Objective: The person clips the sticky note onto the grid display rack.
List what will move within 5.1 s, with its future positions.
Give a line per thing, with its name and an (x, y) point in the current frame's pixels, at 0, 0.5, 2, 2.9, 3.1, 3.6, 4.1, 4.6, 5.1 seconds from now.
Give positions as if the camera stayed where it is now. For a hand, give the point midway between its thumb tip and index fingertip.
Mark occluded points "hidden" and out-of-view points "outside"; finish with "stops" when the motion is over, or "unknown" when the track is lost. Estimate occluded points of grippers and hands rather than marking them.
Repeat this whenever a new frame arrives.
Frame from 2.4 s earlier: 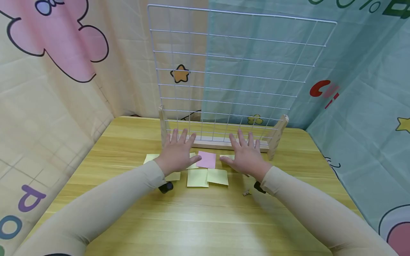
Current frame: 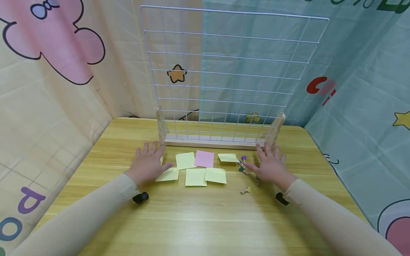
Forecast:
teal heart clothespin: hidden hidden (269, 167) (270, 166) (271, 167) (273, 166) (273, 166) (267, 158) (256, 158)
left hand: (167, 154) (155, 157) (149, 163) (150, 161) (151, 161) (151, 162) (150, 163) (147, 161) (144, 152)

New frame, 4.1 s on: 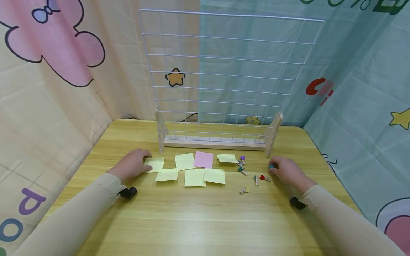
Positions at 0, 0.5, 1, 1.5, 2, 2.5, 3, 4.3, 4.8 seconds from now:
yellow sticky note: (154, 165) (153, 167) (156, 157) (161, 151) (163, 144) (172, 130) (178, 117) (187, 101) (187, 100)
teal heart clothespin: (272, 166) (266, 158) (255, 159) (247, 153) (237, 145) (224, 132) (212, 118) (191, 89) (191, 87)
left hand: (149, 164) (146, 162) (143, 153) (150, 143) (155, 134) (160, 123) (166, 108) (176, 88) (177, 88)
right hand: (269, 170) (263, 160) (254, 159) (246, 153) (236, 144) (225, 131) (213, 117) (191, 88) (190, 86)

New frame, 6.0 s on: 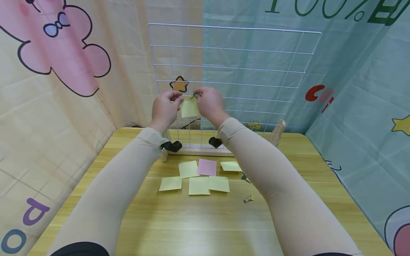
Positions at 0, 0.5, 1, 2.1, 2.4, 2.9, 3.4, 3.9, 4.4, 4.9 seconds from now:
left hand: (181, 96) (181, 95) (181, 96) (181, 96) (181, 96) (181, 96) (179, 97) (176, 100) (175, 110) (178, 123)
right hand: (192, 94) (192, 93) (192, 92) (191, 94) (190, 94) (192, 94) (196, 97) (204, 102) (217, 113) (230, 126)

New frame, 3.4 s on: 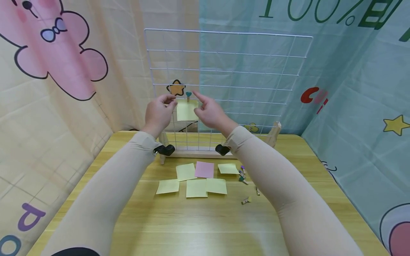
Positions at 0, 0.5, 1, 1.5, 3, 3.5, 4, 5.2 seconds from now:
left hand: (175, 99) (172, 103) (171, 112) (175, 126) (177, 149) (179, 154) (179, 160) (181, 171)
right hand: (192, 99) (200, 104) (213, 115) (226, 128) (245, 152) (246, 157) (247, 161) (241, 168)

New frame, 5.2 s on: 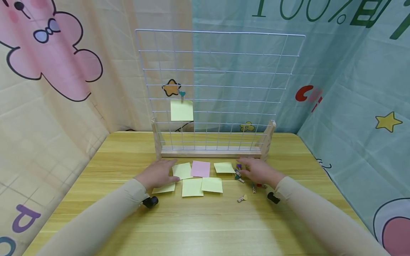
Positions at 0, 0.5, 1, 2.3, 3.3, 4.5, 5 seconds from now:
yellow sticky note: (182, 171) (182, 171) (182, 171) (182, 171) (183, 171) (183, 169) (187, 160)
left hand: (177, 170) (177, 172) (177, 173) (178, 171) (177, 165) (178, 160) (181, 152)

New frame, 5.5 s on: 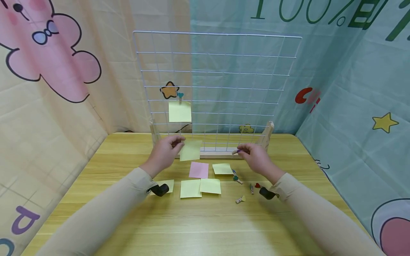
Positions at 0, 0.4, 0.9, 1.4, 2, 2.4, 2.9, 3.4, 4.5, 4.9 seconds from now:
yellow sticky note: (190, 151) (194, 141) (200, 127) (202, 118) (203, 113) stops
purple heart clothespin: (236, 151) (233, 143) (229, 134) (225, 122) (219, 108) (215, 104) (212, 101) stops
left hand: (183, 143) (187, 134) (190, 120) (193, 110) (194, 105) stops
right hand: (237, 152) (234, 145) (230, 134) (227, 124) (219, 110) (214, 103) (213, 100) (211, 100) stops

